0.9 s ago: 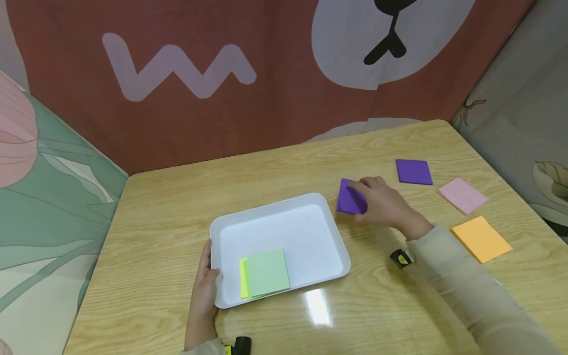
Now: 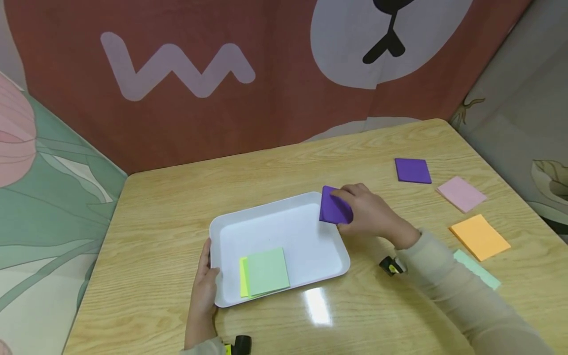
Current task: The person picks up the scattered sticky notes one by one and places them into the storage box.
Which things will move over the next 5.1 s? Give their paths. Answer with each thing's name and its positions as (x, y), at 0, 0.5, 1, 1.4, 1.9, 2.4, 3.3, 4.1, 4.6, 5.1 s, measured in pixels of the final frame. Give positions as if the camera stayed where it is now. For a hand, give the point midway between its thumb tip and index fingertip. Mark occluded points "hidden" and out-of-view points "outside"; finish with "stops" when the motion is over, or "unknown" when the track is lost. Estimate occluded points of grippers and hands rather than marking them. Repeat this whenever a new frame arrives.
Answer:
purple sticky note pad: (336, 206) (326, 214) (316, 225) (307, 233) (296, 243) (286, 253) (274, 264) (268, 268) (266, 270) (265, 272)
right hand: (339, 209) (328, 217) (318, 229) (309, 237) (297, 247) (287, 257) (274, 269) (270, 273) stops

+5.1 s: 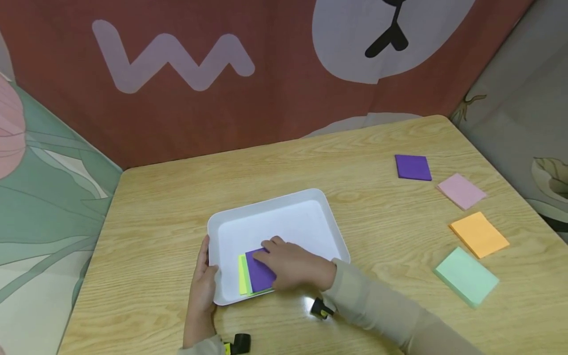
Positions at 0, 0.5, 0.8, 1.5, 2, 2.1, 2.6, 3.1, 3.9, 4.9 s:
right hand: (265, 271) (272, 260) (287, 252) (303, 242) (312, 239) (315, 238) (327, 236) (339, 233) (348, 231) (359, 232)

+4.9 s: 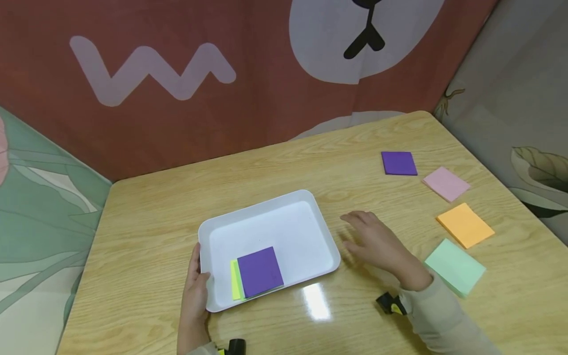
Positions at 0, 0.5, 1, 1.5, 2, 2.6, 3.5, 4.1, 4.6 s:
right hand: (346, 230) (355, 229) (363, 229) (369, 231) (377, 232) (381, 232) (397, 235) (406, 238) (412, 241)

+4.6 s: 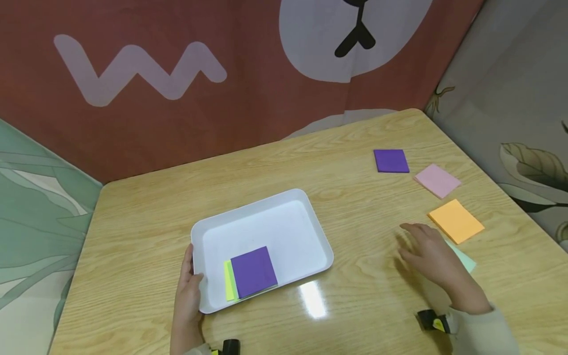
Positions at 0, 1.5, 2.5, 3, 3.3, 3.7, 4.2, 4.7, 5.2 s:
light green sticky note pad: (449, 260) (445, 262) (441, 261) (434, 258) (431, 255) (421, 250) (407, 244) (393, 239) (383, 235)
right hand: (404, 238) (428, 252) (432, 256) (426, 252) (425, 249) (416, 245) (404, 240) (391, 237) (380, 233)

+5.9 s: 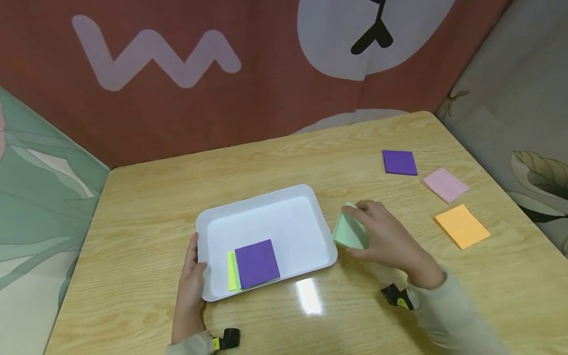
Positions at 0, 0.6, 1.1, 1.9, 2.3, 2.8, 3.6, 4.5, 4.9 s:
light green sticky note pad: (354, 229) (336, 229) (317, 233) (308, 237) (304, 240) (301, 242) (301, 244) stops
right hand: (349, 231) (329, 233) (311, 237) (301, 242) (297, 246) (294, 247) (294, 250) (294, 252) (299, 244)

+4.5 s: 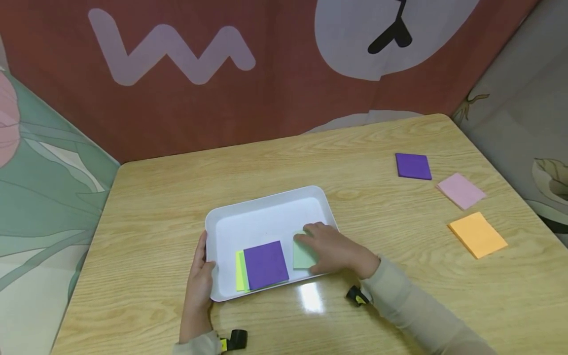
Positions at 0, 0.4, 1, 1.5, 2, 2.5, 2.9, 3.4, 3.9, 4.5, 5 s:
right hand: (304, 254) (310, 247) (327, 237) (339, 234) (352, 231) (363, 229) (373, 230) (383, 231) (391, 228) (402, 229) (410, 229)

